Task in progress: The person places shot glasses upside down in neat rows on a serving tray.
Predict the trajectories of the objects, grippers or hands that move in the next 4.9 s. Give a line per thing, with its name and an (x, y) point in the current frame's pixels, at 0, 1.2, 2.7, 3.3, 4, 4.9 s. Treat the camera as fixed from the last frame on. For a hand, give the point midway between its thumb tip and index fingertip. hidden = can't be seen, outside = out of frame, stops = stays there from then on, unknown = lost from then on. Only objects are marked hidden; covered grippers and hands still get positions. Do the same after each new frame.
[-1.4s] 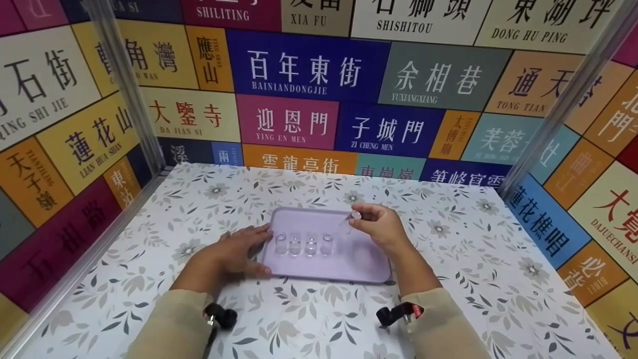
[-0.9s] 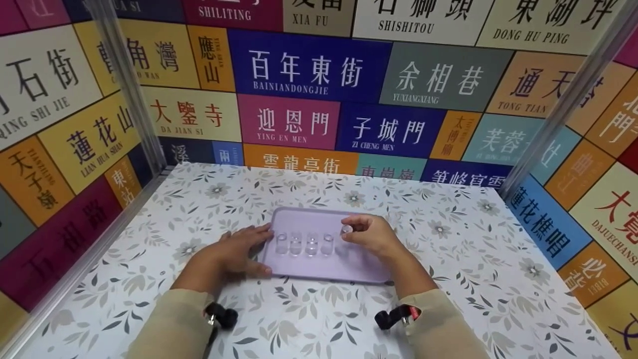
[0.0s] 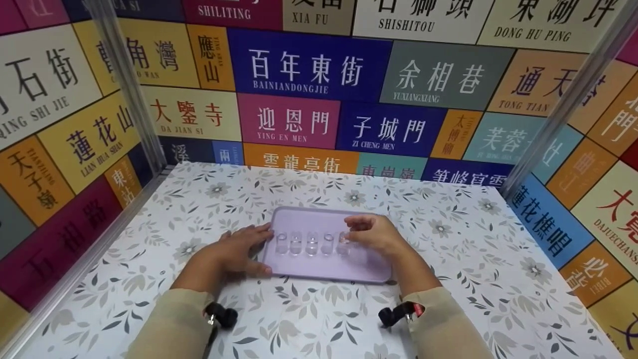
clear shot glass: hidden (392, 233) (394, 228) (387, 213) (379, 215) (365, 221)
right hand: (352, 224) (401, 195) (398, 218) (391, 212) (386, 216) (376, 213)

